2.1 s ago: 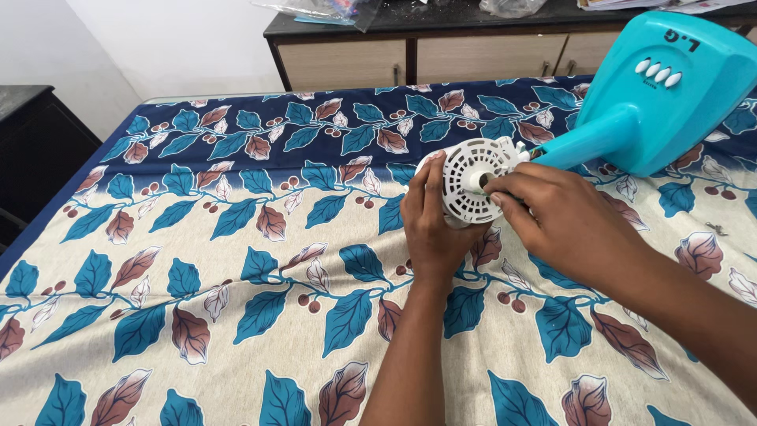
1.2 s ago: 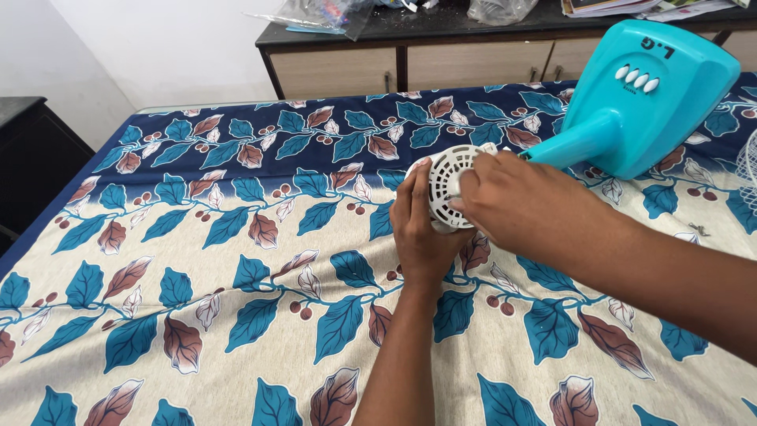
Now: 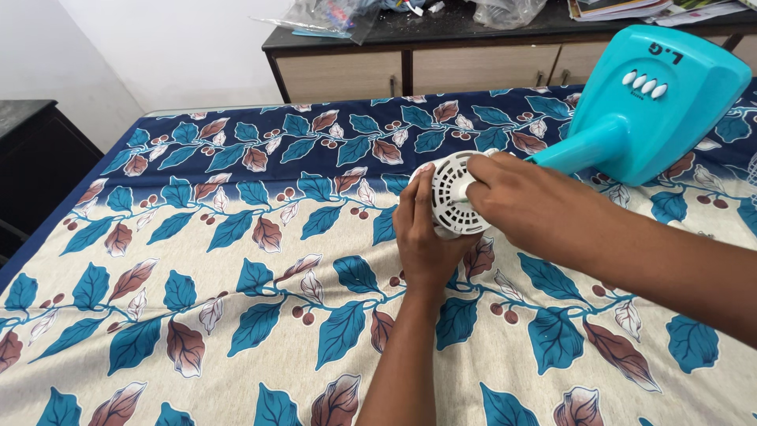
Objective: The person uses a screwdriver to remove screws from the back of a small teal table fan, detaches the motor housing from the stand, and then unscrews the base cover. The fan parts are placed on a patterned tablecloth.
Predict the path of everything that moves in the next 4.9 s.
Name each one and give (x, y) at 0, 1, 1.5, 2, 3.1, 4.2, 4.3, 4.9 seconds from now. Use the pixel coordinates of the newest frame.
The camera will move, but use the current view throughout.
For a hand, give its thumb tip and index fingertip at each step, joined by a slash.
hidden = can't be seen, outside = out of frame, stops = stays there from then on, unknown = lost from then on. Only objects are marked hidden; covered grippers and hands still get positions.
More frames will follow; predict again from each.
teal table fan with white motor housing: (578, 153) (593, 142) (587, 143) (588, 141) (594, 135) (578, 148) stops
right hand: (501, 207)/(478, 193) (483, 193)/(486, 187) (482, 195)/(472, 191) (477, 189)/(478, 179) (506, 191)/(491, 176) (506, 200)/(474, 187) stops

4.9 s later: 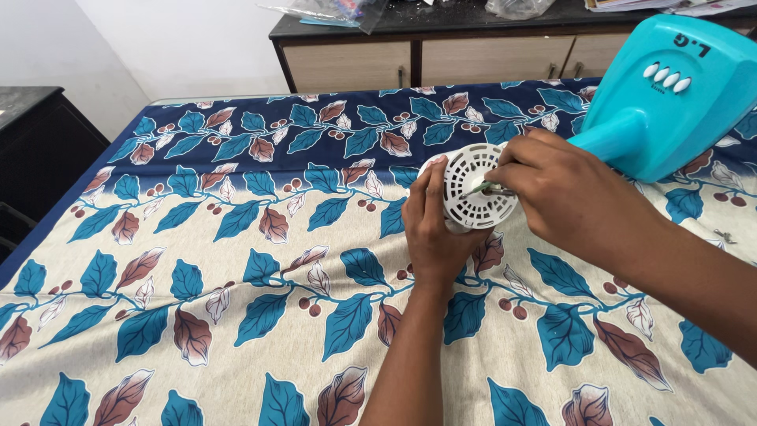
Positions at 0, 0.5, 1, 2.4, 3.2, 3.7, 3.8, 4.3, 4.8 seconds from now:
right hand: (525, 196)/(494, 179) (503, 209)/(476, 185) (501, 203)/(470, 182) (516, 207)/(465, 182) (511, 207)/(469, 180) (513, 210)/(465, 183) (504, 206)/(473, 176) (485, 202)/(483, 175) (509, 206)/(474, 176)

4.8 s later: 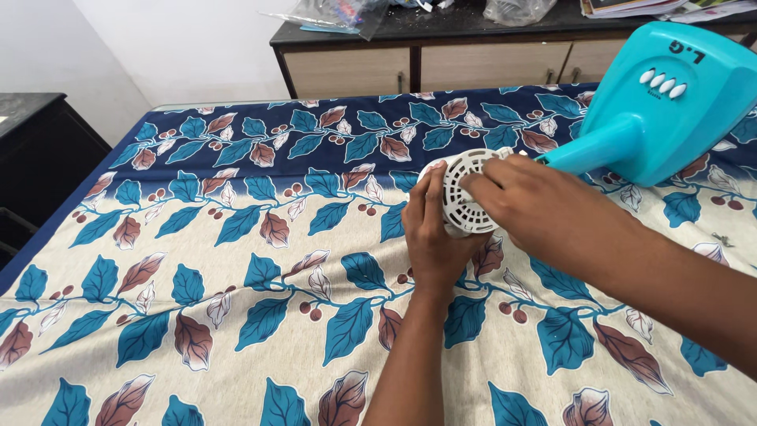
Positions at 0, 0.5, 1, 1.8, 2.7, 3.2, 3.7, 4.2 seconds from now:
green-handled screwdriver: hidden hidden (490, 203) (507, 251) (513, 259) (481, 255) (462, 278) (455, 269)
left hand: (498, 227)/(441, 166) (498, 225)/(440, 165) (499, 228)/(439, 167) (490, 216)/(446, 165) (487, 221)/(452, 171) (496, 231)/(448, 173) (471, 214)/(452, 172) (471, 215)/(450, 172)
right hand: (505, 212)/(471, 182) (501, 212)/(478, 189) (496, 235)/(500, 218) (491, 249)/(487, 225) (498, 255)/(492, 232) (478, 265)/(482, 252) (464, 235)/(463, 213) (457, 229)/(463, 220)

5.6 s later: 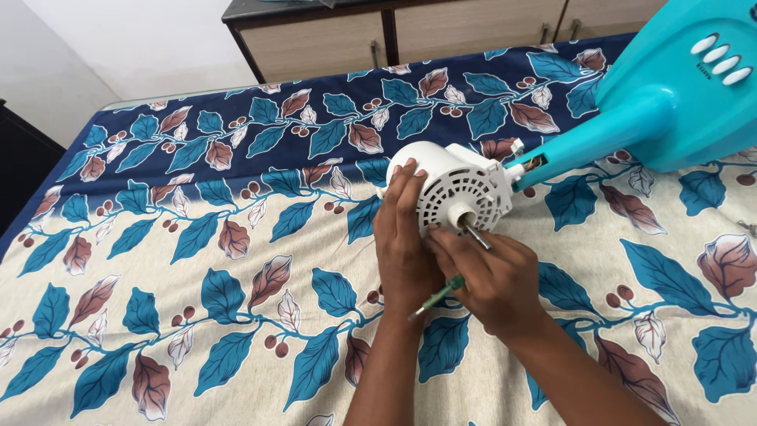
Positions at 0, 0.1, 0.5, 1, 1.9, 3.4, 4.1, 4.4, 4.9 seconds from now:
teal table fan with white motor housing: (593, 138) (591, 138) (592, 139) (592, 142) (591, 150) (607, 142) (611, 137) (609, 136) (598, 130)
green-handled screwdriver: (442, 293) (447, 294) (438, 284) (467, 294) (481, 317) outside outside outside outside
left hand: (447, 220)/(419, 174) (453, 220)/(420, 173) (446, 220)/(418, 171) (450, 223)/(419, 172) (473, 226)/(421, 172) (477, 232)/(421, 176) (476, 230)/(423, 174) (471, 227)/(430, 173) (479, 220)/(405, 162)
right hand: (436, 244)/(438, 230) (440, 254)/(437, 230) (436, 237)/(442, 229) (441, 259)/(438, 247) (452, 313)/(455, 291) (753, 224)/outside outside outside outside

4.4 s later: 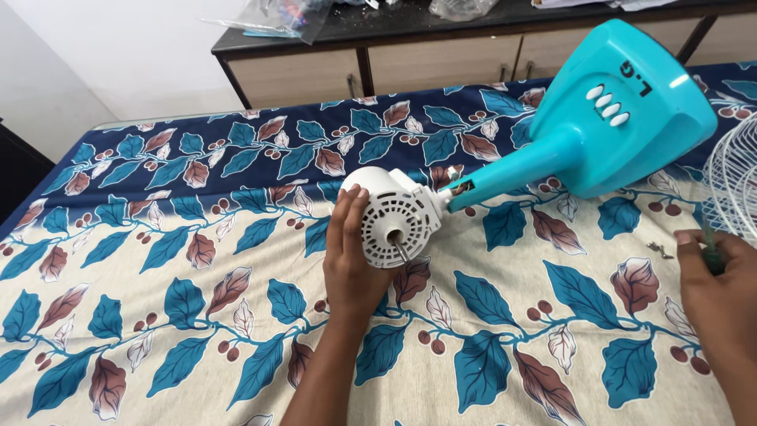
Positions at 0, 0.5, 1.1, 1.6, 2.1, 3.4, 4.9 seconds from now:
teal table fan with white motor housing: (518, 167) (509, 161) (511, 164) (455, 139) (439, 195) (412, 190) (474, 173)
green-handled screwdriver: (710, 246) (709, 253) (686, 116) (660, 192) (629, 281) (573, 329) (575, 150)
left hand: (409, 244)/(364, 194) (415, 238)/(343, 184) (411, 247)/(349, 190) (348, 224)/(260, 213) (335, 233)/(255, 208) (311, 75)/(290, 5) (508, 180)/(504, 137)
right hand: (679, 238)/(680, 245) (686, 228)/(668, 247) (613, 127)/(653, 118) (587, 188)/(617, 170) (560, 249)/(580, 255) (525, 327)/(538, 345) (518, 161)/(516, 179)

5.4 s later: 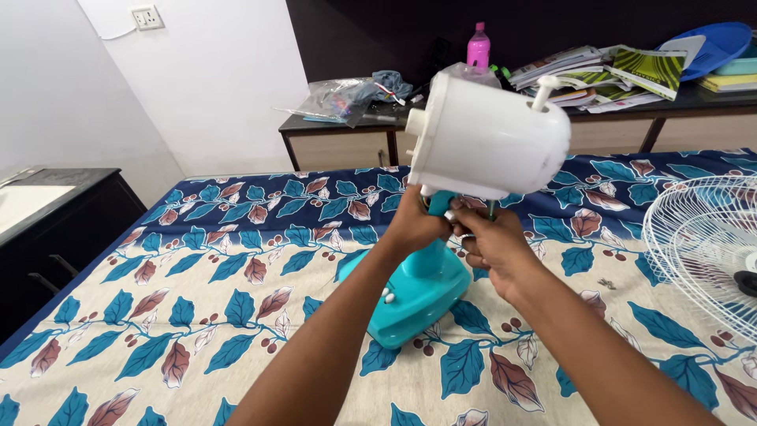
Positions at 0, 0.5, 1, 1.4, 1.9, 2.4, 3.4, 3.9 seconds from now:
teal table fan with white motor housing: (436, 207) (419, 220) stops
green-handled screwdriver: (492, 211) (466, 205) (464, 198) (448, 245) (436, 232) (461, 203) (478, 195) (445, 227)
left hand: (452, 227)/(456, 197) (412, 252)/(402, 211) (485, 154)/(493, 32) (461, 172)/(455, 82) (468, 164)/(460, 80) (467, 163)/(459, 80) (463, 163)/(447, 79) (464, 165)/(449, 74)
right hand: (455, 210)/(453, 215) (428, 210)/(434, 219) (429, 200)/(432, 218) (450, 253)/(450, 242) (448, 227)/(432, 215) (434, 211)/(447, 196) (443, 198)/(443, 219) (450, 215)/(443, 202)

